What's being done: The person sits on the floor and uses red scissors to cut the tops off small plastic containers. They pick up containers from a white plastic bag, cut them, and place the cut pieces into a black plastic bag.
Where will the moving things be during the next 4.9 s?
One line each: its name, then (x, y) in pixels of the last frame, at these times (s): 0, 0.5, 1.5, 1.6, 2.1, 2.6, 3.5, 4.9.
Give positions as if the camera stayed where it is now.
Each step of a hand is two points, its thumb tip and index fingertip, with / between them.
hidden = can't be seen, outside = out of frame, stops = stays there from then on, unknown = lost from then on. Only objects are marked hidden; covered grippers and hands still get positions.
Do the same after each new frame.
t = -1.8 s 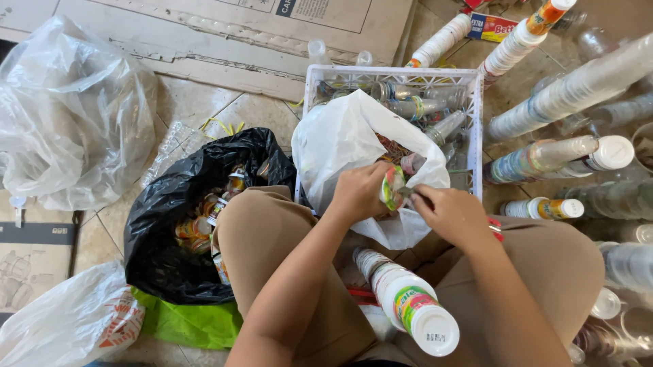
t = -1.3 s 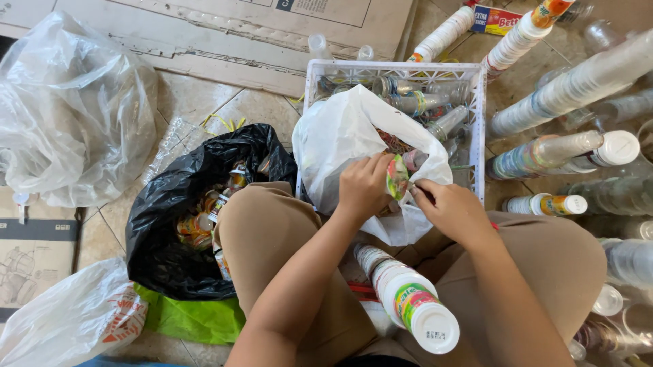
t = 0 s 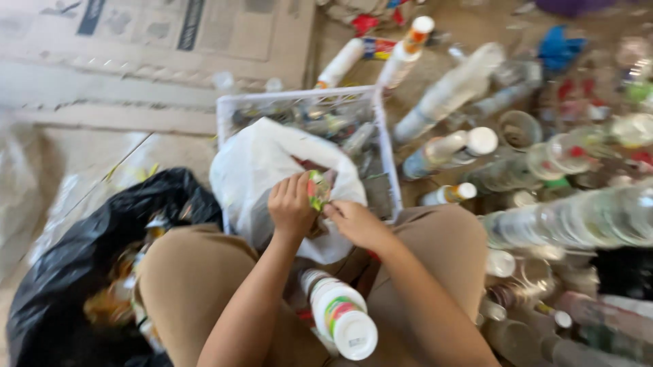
red-handled cutter: (347, 226) (362, 234) (344, 198) (341, 196) (345, 200) (336, 200) stops
left hand: (314, 181)/(309, 170) (325, 202)/(314, 167) (320, 184)/(310, 177) (320, 182)/(310, 177) (315, 179)/(307, 172) (319, 181)/(303, 171) (315, 173)/(311, 166) (307, 170)/(308, 164)
right hand: (329, 207)/(330, 221) (333, 203)/(330, 214) (344, 201)/(345, 197) (343, 200)/(344, 198) (339, 202)/(342, 198) (338, 203)/(342, 199) (337, 204)/(340, 213) (336, 203)/(339, 214)

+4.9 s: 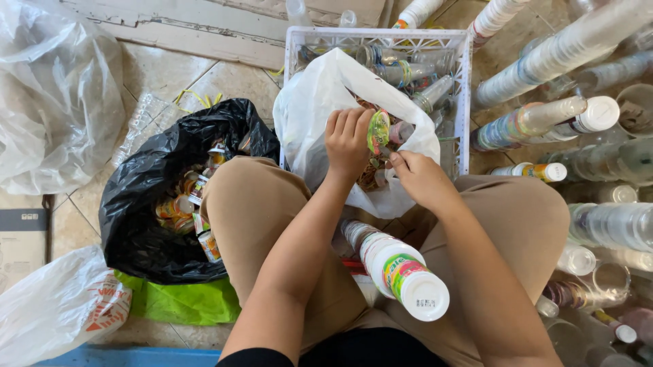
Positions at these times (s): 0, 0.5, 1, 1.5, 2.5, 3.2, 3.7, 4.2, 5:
small plastic cup with green and pink label: (377, 133) (390, 140) (381, 125) (364, 115) (374, 130) (400, 137) (410, 152) (415, 159) (386, 124)
red-handled cutter: (393, 156) (408, 152) (434, 146) (409, 149) (404, 150) (446, 155) (466, 152) (451, 147) (438, 142)
left hand: (372, 113)/(375, 107) (405, 141)/(386, 117) (386, 129)/(375, 107) (379, 134)/(348, 97) (381, 144)/(368, 103) (404, 154)/(400, 112) (412, 177)/(413, 134) (411, 186)/(425, 144) (395, 131)/(387, 98)
right hand: (394, 157)/(393, 170) (393, 155)/(403, 158) (411, 145)/(418, 143) (394, 152)/(406, 162) (386, 154)/(387, 150) (419, 149)/(428, 137) (427, 145)/(444, 129) (434, 129)/(436, 138) (421, 127)/(414, 140)

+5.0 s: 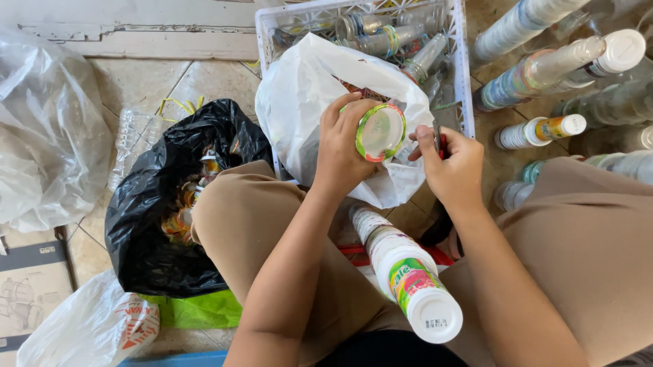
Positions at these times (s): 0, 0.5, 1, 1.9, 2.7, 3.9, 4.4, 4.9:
small plastic cup with green and pink label: (380, 134) (359, 130) (366, 131) (359, 144) (366, 143) (401, 134) (402, 126) (388, 118)
red-handled cutter: (441, 145) (415, 151) (420, 157) (409, 160) (409, 147) (445, 139) (443, 148) (430, 150)
left hand: (390, 139)/(377, 106) (371, 150)/(353, 104) (381, 154)/(364, 111) (368, 160)/(359, 121) (380, 156)/(367, 120) (401, 142)/(397, 104) (411, 129)/(396, 93) (403, 109)/(381, 88)
right hand: (420, 130)/(413, 145) (392, 158)/(400, 154) (407, 162)/(410, 144) (398, 167)/(399, 149) (394, 148)/(391, 145) (434, 133)/(442, 129) (427, 137)/(436, 137) (415, 143)/(421, 153)

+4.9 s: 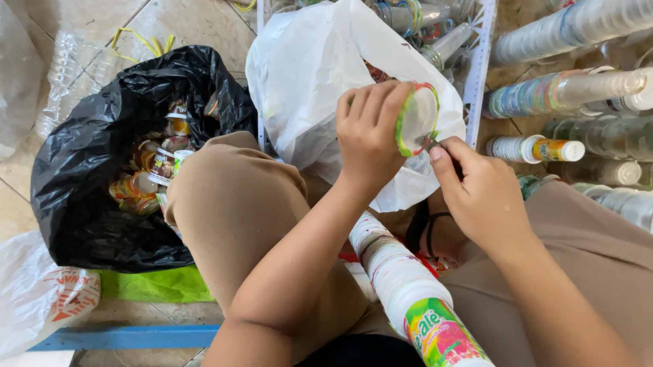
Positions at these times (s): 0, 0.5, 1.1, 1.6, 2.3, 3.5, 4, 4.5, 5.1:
small plastic cup with green and pink label: (415, 120) (411, 110) (408, 107) (328, 70) (390, 173) (372, 189) (374, 175) (386, 149) (394, 127)
red-handled cutter: (451, 162) (452, 202) (465, 181) (453, 162) (484, 157) (479, 187) (469, 193) (462, 186) (454, 170)
left hand: (437, 113)/(413, 81) (409, 92)/(405, 70) (398, 97)/(402, 70) (360, 78)/(305, 58) (385, 200)/(418, 151) (385, 203)/(379, 193) (382, 196)/(391, 179) (387, 183)/(393, 153) (407, 168)/(409, 108)
right hand: (437, 153)/(437, 162) (449, 136)/(423, 156) (433, 160)/(437, 166) (420, 165)/(428, 118) (504, 125)/(479, 154) (428, 152)/(444, 178) (435, 154)/(449, 182) (442, 148)/(458, 191) (446, 136)/(456, 186)

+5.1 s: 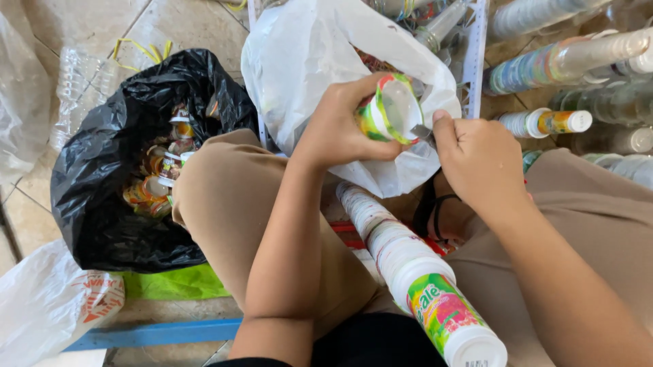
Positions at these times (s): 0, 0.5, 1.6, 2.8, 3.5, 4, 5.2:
small plastic cup with green and pink label: (388, 111) (389, 91) (339, 90) (376, 103) (372, 94) (361, 82) (372, 92)
red-handled cutter: (454, 151) (432, 128) (415, 106) (469, 191) (453, 219) (461, 218) (461, 204)
left hand: (404, 152)/(401, 91) (397, 130)/(373, 52) (364, 110)/(329, 78) (362, 126)/(339, 74) (362, 125)/(337, 47) (367, 131)/(340, 47) (376, 144)/(360, 63)
right hand: (443, 116)/(457, 167) (436, 109)/(431, 152) (407, 125)/(405, 120) (473, 116)/(433, 130) (436, 131)/(416, 148) (443, 126)/(429, 152) (439, 130)/(429, 146)

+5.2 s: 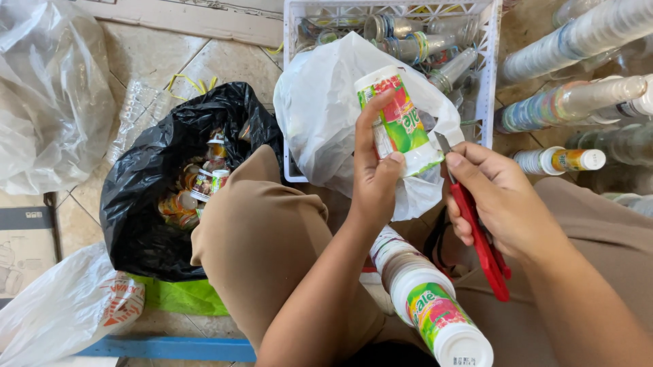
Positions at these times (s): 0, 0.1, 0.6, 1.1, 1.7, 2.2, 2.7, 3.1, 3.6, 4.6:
small plastic cup with green and pink label: (398, 120) (389, 115) (391, 115) (392, 114) (397, 115) (386, 114) stops
red-handled cutter: (475, 224) (475, 226) (470, 226) (468, 221) (474, 206) (471, 205) (468, 204) (471, 204) (469, 206) (460, 203)
left hand: (399, 165)/(389, 97) (390, 159)/(375, 91) (404, 156)/(391, 90) (409, 151)/(402, 90) (411, 165)/(419, 104) (406, 163)/(410, 106) (414, 166)/(414, 111) (414, 168)/(411, 108) (413, 168)/(414, 108) (404, 152)/(407, 97)
right hand: (456, 157)/(446, 171) (452, 162)/(445, 177) (450, 159)/(440, 172) (446, 158)/(437, 169) (458, 152)/(451, 168) (454, 154)/(444, 165) (454, 158)/(441, 161) (456, 158)/(444, 166) (450, 163)/(443, 172) (440, 161)/(429, 165)

